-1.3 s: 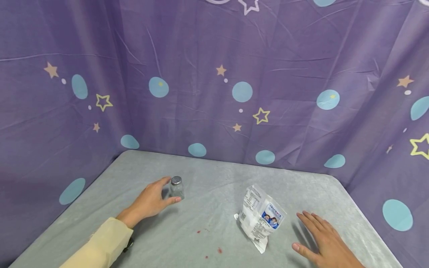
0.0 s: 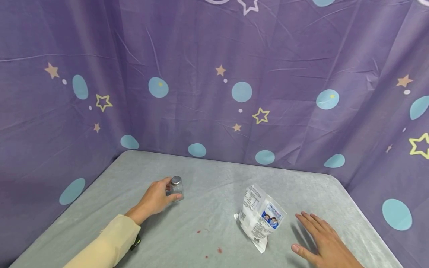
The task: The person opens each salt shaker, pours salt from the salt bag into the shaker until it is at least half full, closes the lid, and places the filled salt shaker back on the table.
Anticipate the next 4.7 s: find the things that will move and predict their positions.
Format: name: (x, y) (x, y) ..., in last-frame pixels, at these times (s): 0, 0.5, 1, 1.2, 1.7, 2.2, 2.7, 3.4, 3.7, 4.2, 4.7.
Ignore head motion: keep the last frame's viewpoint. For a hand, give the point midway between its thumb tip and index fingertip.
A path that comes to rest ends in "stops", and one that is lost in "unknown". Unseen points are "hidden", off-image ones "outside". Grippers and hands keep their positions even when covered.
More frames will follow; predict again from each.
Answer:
clear glass salt shaker: (177, 190) (177, 190) (179, 192) (181, 194) (182, 197) (186, 201) (187, 204) (190, 209) (191, 211) (193, 213) (195, 215)
perforated metal shaker lid: (176, 180) (176, 180) (179, 183) (180, 184) (182, 187) (186, 190) (188, 194) (192, 199) (193, 199) (195, 202) (197, 204)
left hand: (174, 189) (174, 190) (176, 192) (177, 194) (179, 196) (183, 199) (185, 201) (188, 206) (189, 208) (191, 210) (193, 214)
right hand: (290, 229) (289, 230) (290, 231) (289, 231) (287, 233) (287, 236) (285, 239) (283, 245) (282, 247) (279, 251) (276, 254)

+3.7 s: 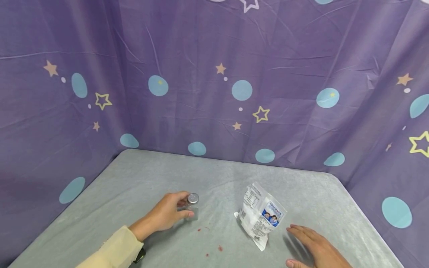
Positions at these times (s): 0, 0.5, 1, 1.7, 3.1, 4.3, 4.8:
clear glass salt shaker: (192, 209) (194, 211) (196, 214) (198, 218) (206, 227) (212, 236) (216, 239)
perforated metal shaker lid: (193, 198) (195, 201) (197, 203) (200, 207) (207, 216) (214, 224) (218, 228)
left hand: (190, 207) (192, 209) (193, 212) (196, 216) (203, 227) (211, 235) (214, 239)
right hand: (283, 246) (280, 249) (276, 252) (273, 259) (266, 260) (262, 261) (259, 260)

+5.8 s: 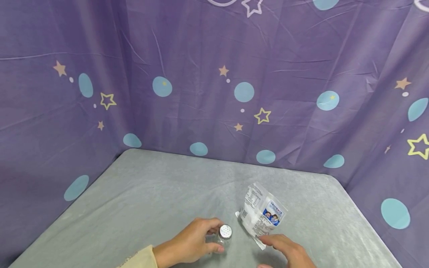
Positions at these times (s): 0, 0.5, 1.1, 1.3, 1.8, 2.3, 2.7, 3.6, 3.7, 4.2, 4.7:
clear glass salt shaker: (223, 242) (225, 244) (228, 247) (229, 247) (231, 250) stops
perforated metal shaker lid: (226, 232) (227, 234) (230, 236) (231, 237) (233, 239) (234, 241) (235, 243) (237, 243) stops
left hand: (221, 242) (223, 245) (225, 247) (226, 249) (228, 250) (229, 253) (229, 253) (231, 253) (232, 253) (231, 254) (229, 257)
right hand: (254, 251) (251, 249) (246, 248) (246, 247) (242, 247) (239, 246) (237, 245) (231, 245) stops

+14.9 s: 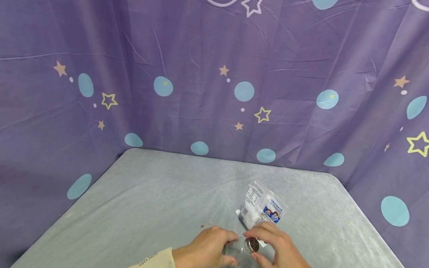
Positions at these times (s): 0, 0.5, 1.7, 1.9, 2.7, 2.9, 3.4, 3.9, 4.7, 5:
perforated metal shaker lid: (252, 244) (252, 244) (256, 243) (257, 243) (269, 242) (272, 243) (278, 249) (282, 253) (283, 259) (282, 259)
right hand: (243, 245) (242, 242) (245, 244) (247, 244) (259, 242) (262, 244) (268, 252) (271, 255) (274, 262) (274, 262)

